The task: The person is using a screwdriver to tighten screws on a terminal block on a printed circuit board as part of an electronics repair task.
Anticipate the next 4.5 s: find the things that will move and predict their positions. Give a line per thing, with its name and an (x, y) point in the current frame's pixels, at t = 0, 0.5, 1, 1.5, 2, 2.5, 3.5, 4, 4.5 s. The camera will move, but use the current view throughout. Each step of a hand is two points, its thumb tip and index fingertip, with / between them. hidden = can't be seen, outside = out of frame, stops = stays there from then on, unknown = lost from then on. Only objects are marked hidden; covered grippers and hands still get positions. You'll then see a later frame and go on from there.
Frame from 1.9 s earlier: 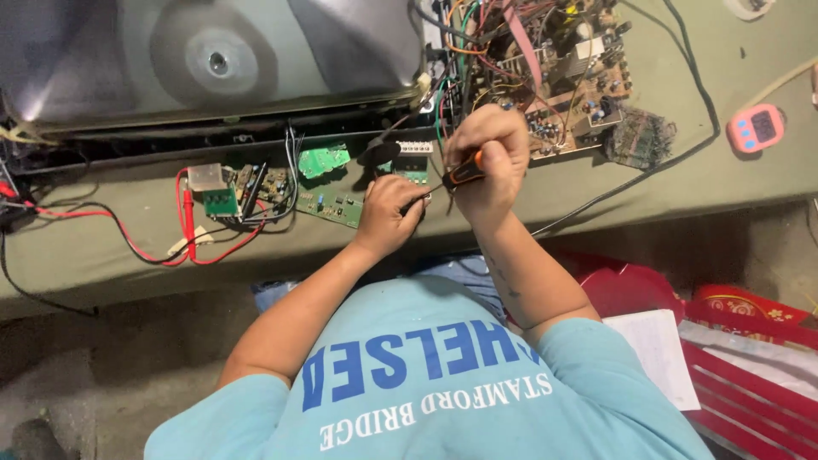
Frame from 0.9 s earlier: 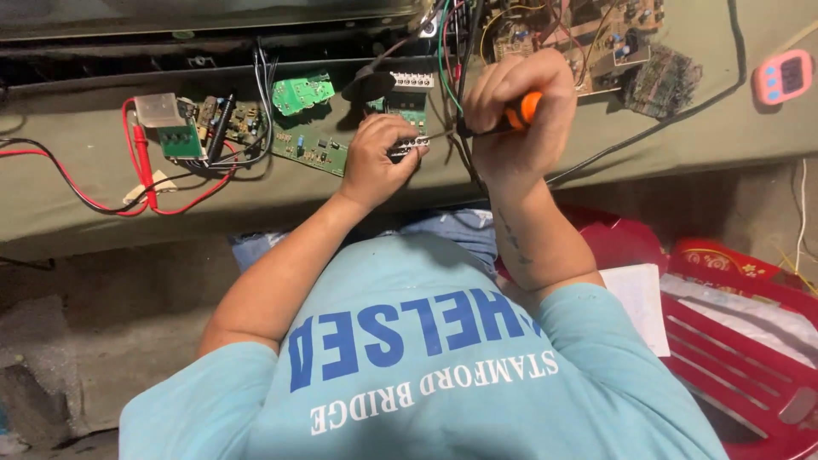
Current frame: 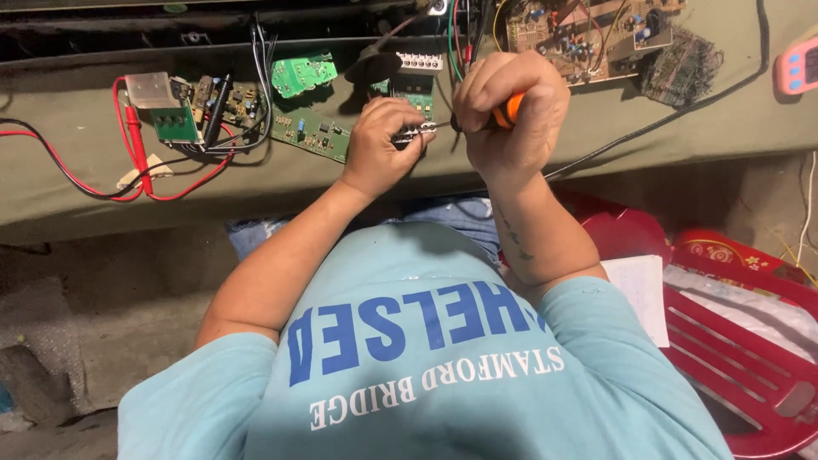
orange and black screwdriver: (486, 118) (515, 124) (497, 167) (498, 138) (492, 136) (487, 140) (467, 134) (464, 116) (475, 102)
right hand: (540, 97)/(481, 108) (590, 109)/(548, 127) (518, 208)/(490, 203) (495, 151)/(478, 163) (500, 159)/(475, 162) (514, 141)/(476, 140) (488, 146)/(469, 138) (533, 93)/(520, 83) (517, 86)/(478, 79)

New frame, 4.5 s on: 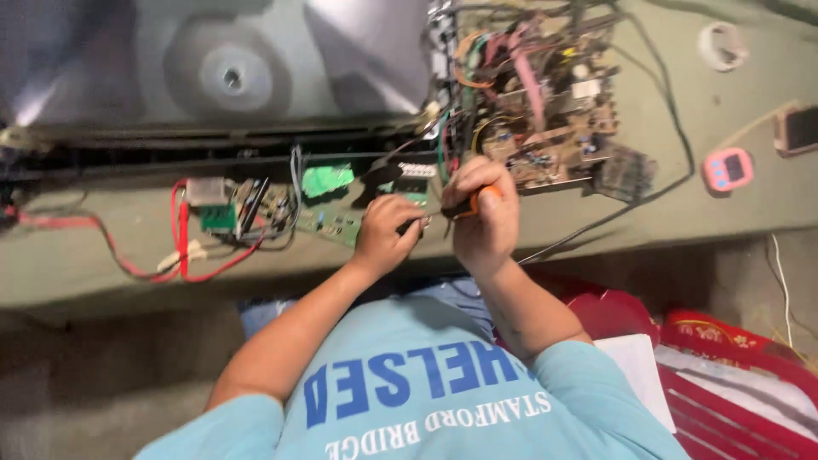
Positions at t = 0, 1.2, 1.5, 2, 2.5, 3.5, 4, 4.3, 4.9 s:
orange and black screwdriver: (460, 207) (483, 213) (476, 213) (472, 207) (471, 205) (495, 237) stops
right hand: (489, 197)/(461, 191) (528, 205)/(492, 191) (519, 206)/(482, 192) (512, 201)/(477, 188) (506, 200)/(472, 192) (547, 260)/(496, 237) (559, 263)/(498, 240) (545, 252)/(490, 234) (532, 251)/(483, 234)

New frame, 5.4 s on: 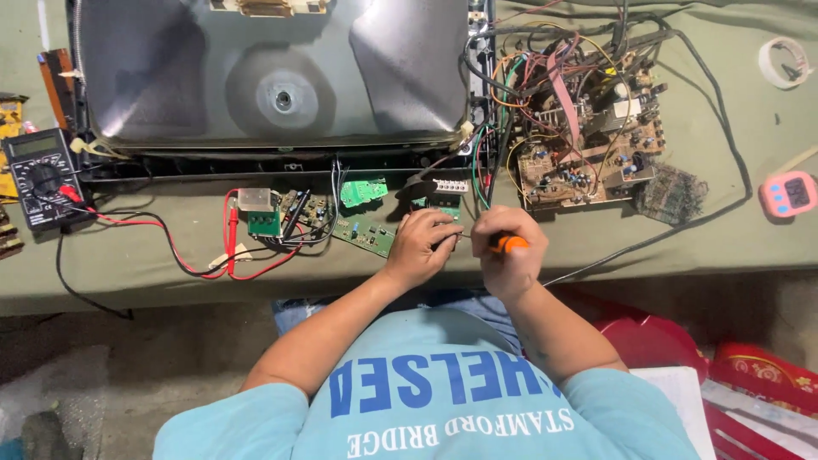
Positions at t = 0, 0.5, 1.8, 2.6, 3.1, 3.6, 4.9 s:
orange and black screwdriver: (497, 243) (487, 234) (490, 235) (525, 227) (511, 241) (524, 230) (511, 237)
right hand: (521, 253)/(477, 235) (495, 234)/(464, 236) (491, 238)/(473, 255) (564, 218)/(516, 224) (523, 231)/(497, 243) (531, 220)/(509, 233) (498, 234)/(496, 254)

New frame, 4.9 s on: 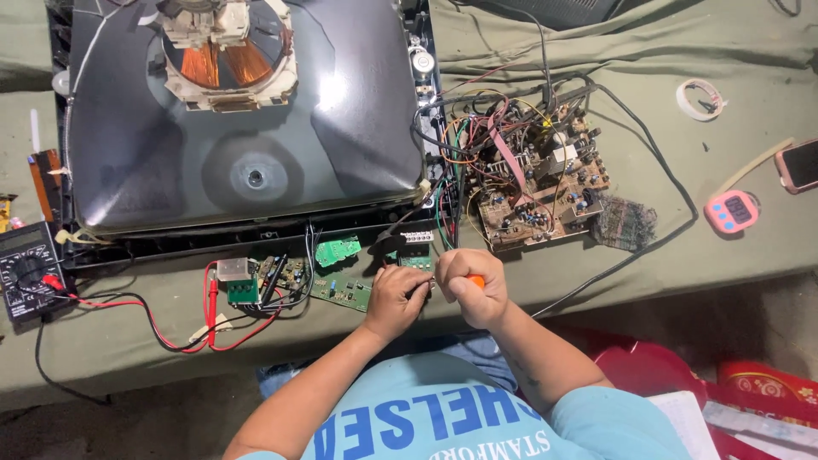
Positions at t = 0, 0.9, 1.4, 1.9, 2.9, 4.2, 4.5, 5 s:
orange and black screwdriver: (463, 281) (466, 292) (470, 277) (462, 278) (464, 300) (476, 284) (461, 288) (463, 293)
right hand: (449, 280)/(453, 299) (469, 291)/(444, 289) (472, 273)/(450, 283) (452, 272)/(444, 289) (447, 299)/(450, 309) (490, 263)/(494, 281) (474, 267)/(482, 286) (449, 289)/(453, 299)

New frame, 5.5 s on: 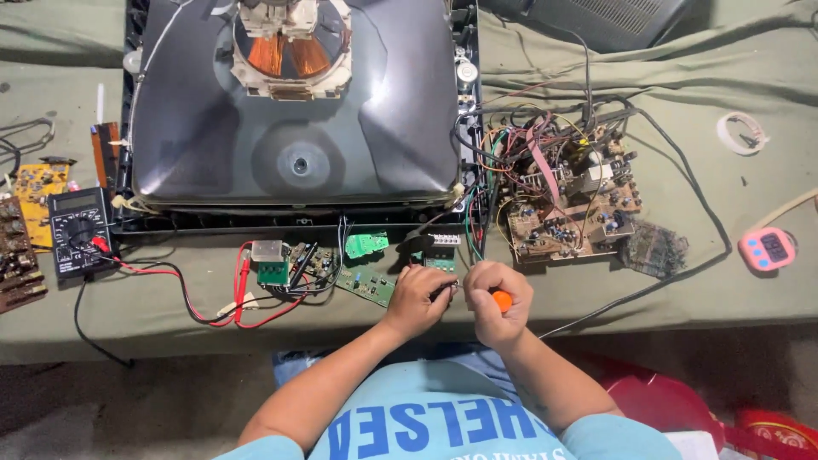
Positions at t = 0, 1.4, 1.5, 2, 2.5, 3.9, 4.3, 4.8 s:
orange and black screwdriver: (488, 295) (495, 293) (497, 293) (498, 292) (494, 291) (495, 277) (492, 283) (490, 287)
right hand: (473, 292)/(472, 302) (483, 290)/(482, 302) (487, 290)/(484, 301) (485, 285)/(483, 297) (487, 287)/(482, 296) (519, 258)/(489, 267) (485, 280)/(472, 295) (480, 300)/(482, 309)

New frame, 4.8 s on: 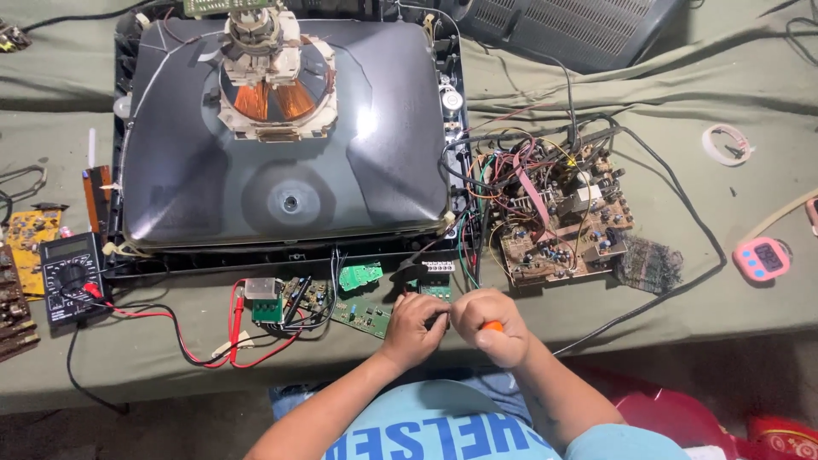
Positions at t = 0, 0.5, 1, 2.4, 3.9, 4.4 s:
orange and black screwdriver: (482, 325) (486, 315) (497, 306) (498, 311) (496, 305) (497, 323)
left hand: (447, 315)/(450, 310) (448, 314)/(451, 310) (447, 315)/(450, 309) (445, 320)/(436, 299) (446, 316)/(445, 312) (444, 318)/(444, 315)
right hand: (473, 340)/(476, 346) (485, 325)/(465, 316) (523, 306)/(485, 304) (526, 304)/(527, 296) (515, 295)/(503, 315) (483, 314)/(482, 336)

